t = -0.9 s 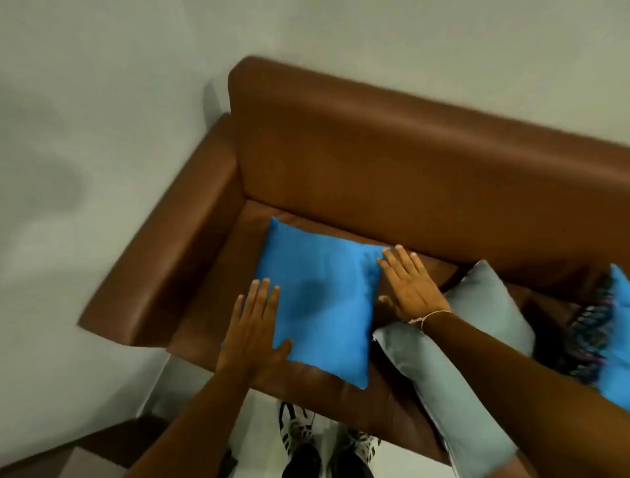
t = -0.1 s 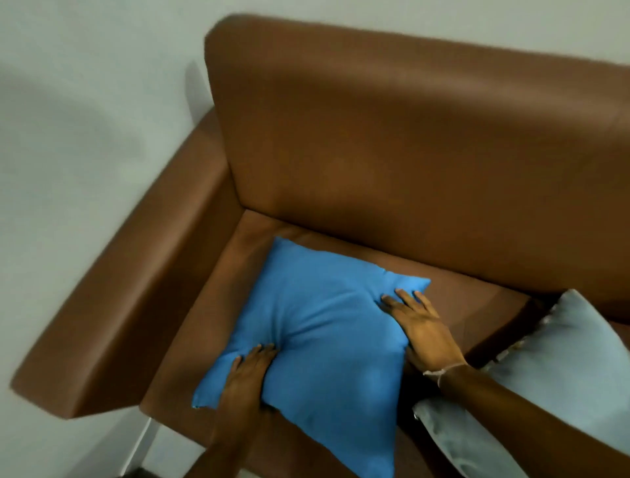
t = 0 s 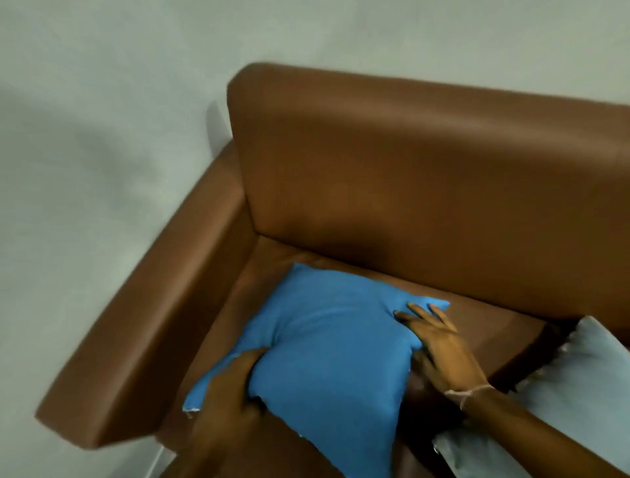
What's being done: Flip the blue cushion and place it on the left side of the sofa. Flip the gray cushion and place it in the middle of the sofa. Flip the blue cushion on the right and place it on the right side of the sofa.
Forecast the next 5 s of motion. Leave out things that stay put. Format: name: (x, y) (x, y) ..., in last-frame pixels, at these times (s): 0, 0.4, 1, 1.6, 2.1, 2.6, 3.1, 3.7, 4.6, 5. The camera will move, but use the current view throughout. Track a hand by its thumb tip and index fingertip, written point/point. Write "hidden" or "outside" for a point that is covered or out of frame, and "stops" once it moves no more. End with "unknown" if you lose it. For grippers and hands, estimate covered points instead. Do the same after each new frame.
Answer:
blue cushion with navy floral fan pattern: (325, 360) (309, 223) (302, 218) (272, 211) stops
gray cushion with cream floral front: (561, 409) (561, 409) (561, 409) (561, 409) (575, 477) (611, 464) (538, 276) (551, 274) stops
left hand: (254, 370)/(250, 352) (237, 195)/(238, 183) (229, 163)/(224, 153) outside/(519, 474) outside/(546, 454) (486, 387)/(483, 379) (487, 228)/(477, 223) (571, 339)/(580, 290) outside/(593, 453) outside
right hand: (410, 347)/(397, 315) (366, 203)/(379, 226) (357, 191)/(371, 196) outside outside outside outside outside outside outside

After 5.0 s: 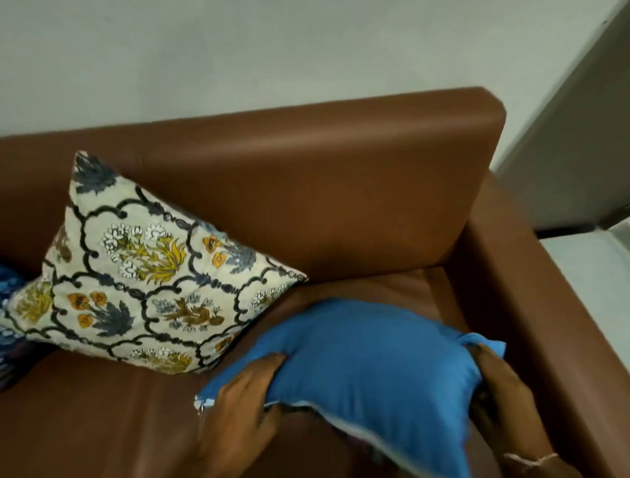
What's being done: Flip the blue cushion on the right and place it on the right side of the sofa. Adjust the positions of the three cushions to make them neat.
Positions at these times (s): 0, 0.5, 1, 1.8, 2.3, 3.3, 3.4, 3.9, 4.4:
blue cushion with navy floral fan pattern: (10, 315) (10, 315) (10, 315) (33, 296) (61, 277) outside stops
gray cushion with cream floral front: (146, 276) (146, 276) (146, 276) (146, 276) (146, 276) (128, 285) (128, 278) (107, 278) (95, 266)
blue cushion with navy floral fan pattern: (369, 375) (401, 231) (400, 245) (407, 246) stops
left hand: (273, 398)/(284, 353) (353, 202)/(349, 197) (340, 203)/(316, 182) outside outside (86, 340)/(62, 273) (91, 324)/(56, 272) (85, 324)/(35, 256) (321, 254)/(273, 181)
right hand: (459, 379)/(452, 347) (482, 197)/(479, 208) (502, 189)/(500, 189) outside outside (179, 308)/(220, 258) (190, 289)/(210, 257) (200, 294)/(211, 242) (427, 197)/(466, 146)

